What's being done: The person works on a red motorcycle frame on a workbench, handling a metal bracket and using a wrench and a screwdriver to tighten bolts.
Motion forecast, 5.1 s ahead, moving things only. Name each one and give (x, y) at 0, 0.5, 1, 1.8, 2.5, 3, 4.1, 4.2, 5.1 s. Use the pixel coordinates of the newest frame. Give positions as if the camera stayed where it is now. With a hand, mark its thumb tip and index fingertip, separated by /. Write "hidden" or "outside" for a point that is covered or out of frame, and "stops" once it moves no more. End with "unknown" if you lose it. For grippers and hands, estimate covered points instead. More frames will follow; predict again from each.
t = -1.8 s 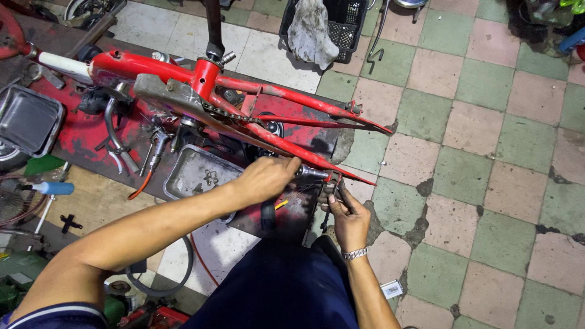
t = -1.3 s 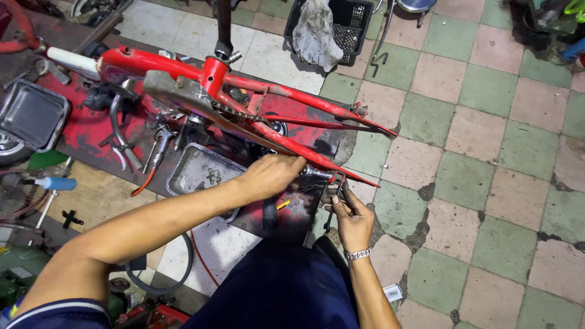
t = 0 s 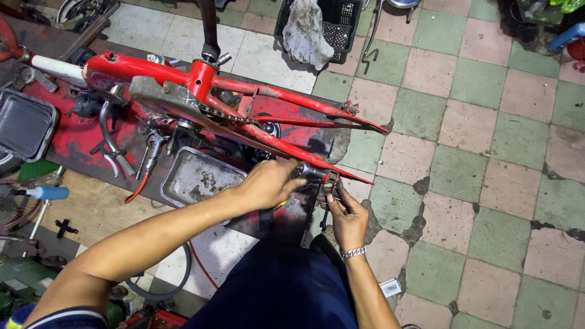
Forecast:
chrome ratchet wrench: (303, 170) (304, 170) (303, 171) (296, 177) (286, 206) (296, 203) hidden hidden hidden
combination spanner: (325, 216) (326, 217) (326, 217) (328, 215) (331, 213) (339, 208) (353, 196) stops
dark grey metal foot peg: (314, 186) (314, 186) (314, 186) (314, 186) (314, 186) (314, 186) (329, 183) stops
left hand: (302, 185)/(297, 171) (297, 180)/(289, 167) (296, 181)/(291, 167) (300, 179)/(292, 192) (290, 212)/(287, 211) (301, 203)/(295, 198) (333, 166)/(325, 165) (331, 173)/(325, 165) (332, 168)/(324, 164)
right hand: (330, 197)/(335, 182) (329, 198)/(335, 182) (330, 197)/(338, 181) (328, 197)/(336, 183) (342, 178)/(339, 186) (345, 177)/(340, 186) (346, 178)/(343, 174) stops

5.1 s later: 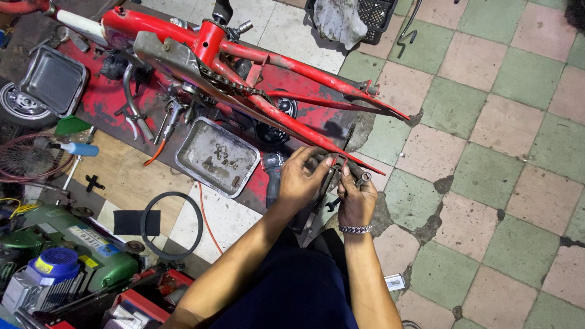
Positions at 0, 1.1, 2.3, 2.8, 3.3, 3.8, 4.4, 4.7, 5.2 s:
combination spanner: (348, 192) (350, 191) (303, 213) (297, 204) (290, 195) (265, 194) hidden hidden hidden
dark grey metal foot peg: (331, 168) (330, 163) (328, 174) (328, 174) (328, 174) (328, 174) (329, 189) (329, 206) (280, 215)
small metal bracket plate: hidden hidden hidden hidden hidden hidden (260, 181) (268, 184) (262, 203)
left hand: (330, 159)/(324, 153) (331, 159)/(326, 156) (288, 210)/(287, 200) (261, 195)/(261, 191) (216, 162)/(218, 155) (224, 155)/(219, 153) (266, 192)/(265, 188) (275, 197)/(277, 189) (266, 225)/(268, 195)
right hand: (347, 169)/(347, 164) (353, 170)/(352, 165) (295, 206)/(295, 206) (291, 210)/(289, 209) (292, 199)/(299, 193) (320, 183)/(346, 181) (324, 185)/(336, 190) (326, 208)/(333, 211) (284, 228)/(298, 207)

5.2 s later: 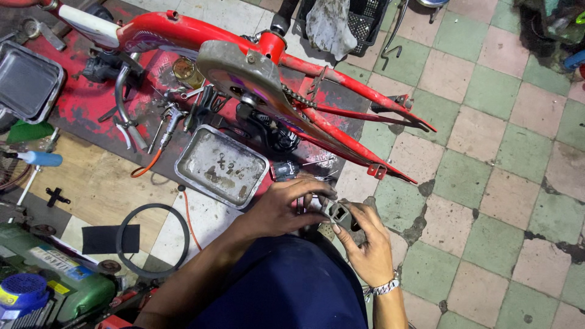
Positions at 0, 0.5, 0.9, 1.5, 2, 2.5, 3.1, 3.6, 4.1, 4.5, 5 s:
dark grey metal foot peg: (340, 214) (334, 218) (338, 227) (334, 229) (343, 219) (334, 211) (332, 208) (329, 207) (328, 204) (349, 200) (361, 189)
small metal bracket plate: (324, 201) (316, 214) (316, 220) (309, 219) (303, 219) (305, 214) (307, 212) (307, 214) (307, 194) hidden hidden
left hand: (327, 224)/(331, 192) (324, 232)/(333, 204) (332, 242)/(337, 210) (326, 245)/(332, 217) (322, 239)/(316, 204) (332, 225)/(319, 201) (332, 221)/(319, 198) (333, 220)/(318, 198) (326, 204)/(320, 190) (354, 209)/(345, 186) (360, 191)/(360, 177)
right hand: (334, 228)/(347, 207) (331, 231)/(340, 206) (331, 238)/(338, 209) (334, 238)/(341, 211) (334, 224)/(358, 207) (334, 215)/(353, 202) (334, 214)/(352, 199) (330, 213)/(346, 195) (322, 211)/(338, 193) (343, 212)/(353, 201) (352, 194)/(369, 186)

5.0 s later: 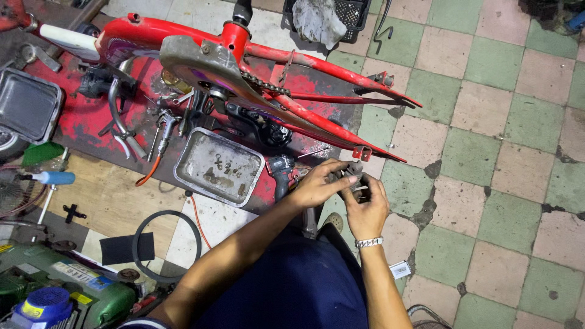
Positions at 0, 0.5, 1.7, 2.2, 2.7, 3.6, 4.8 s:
dark grey metal foot peg: (352, 178) (354, 173) (345, 177) (349, 174) (349, 171) (348, 166) (352, 163)
left hand: (352, 181)/(352, 166) (350, 176)/(350, 164) (355, 178)/(335, 160) (354, 177)/(347, 169) (355, 176)/(349, 165) (356, 167)/(352, 152) (263, 177)/(262, 174)
right hand: (344, 184)/(361, 175) (343, 180)/(360, 178) (339, 193)/(359, 174) (350, 186)/(359, 170) (354, 178)/(355, 166) (361, 166)/(354, 161) (366, 168)/(361, 156)

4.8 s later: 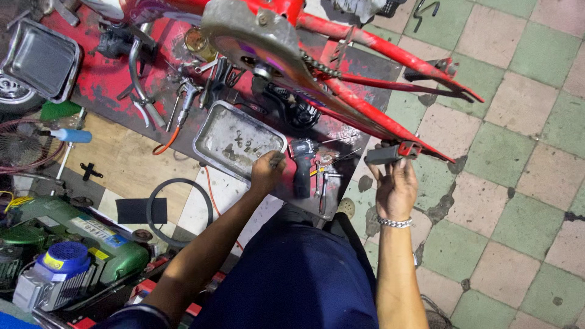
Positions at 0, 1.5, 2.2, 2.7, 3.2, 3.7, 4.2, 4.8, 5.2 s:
left hand: (284, 160)/(282, 156) (349, 157)/(350, 146) (390, 148)/(384, 140) (392, 145)/(382, 139) (393, 148)/(388, 138) (390, 147)/(382, 137) (389, 149)/(379, 141) (369, 139)/(362, 133) (376, 145)/(373, 140)
right hand: (400, 162)/(395, 148) (398, 162)/(396, 152) (398, 159)/(398, 146) (394, 157)/(391, 146) (394, 158)/(389, 146) (388, 159)/(387, 149) (385, 161)/(383, 149) (394, 161)/(386, 154) (399, 165)/(394, 155)

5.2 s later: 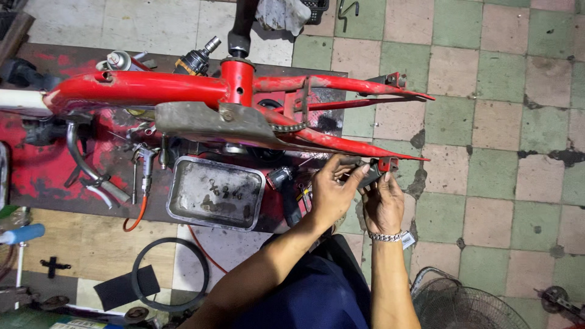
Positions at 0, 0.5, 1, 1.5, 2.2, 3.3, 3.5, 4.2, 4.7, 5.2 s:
dark grey metal foot peg: (367, 175) (365, 168) (372, 168) (374, 173) (370, 171) (361, 168) (363, 171) (365, 167) (366, 169) (381, 166)
left hand: (365, 168)/(360, 162) (364, 168)/(359, 161) (373, 165)/(370, 161) (375, 166)/(371, 162) (375, 165)/(370, 159) (369, 163)/(366, 163) (370, 167)/(364, 163) (372, 165)/(367, 166) (377, 167)/(372, 160) (385, 183)/(378, 178)
right hand: (387, 176)/(379, 167) (384, 174)/(384, 161) (386, 174)/(387, 164) (382, 174)/(386, 162) (378, 172)/(379, 168) (370, 171)/(367, 159) (371, 173)/(371, 160) (371, 171)/(368, 161) (373, 171)/(370, 160) (385, 172)/(382, 162)

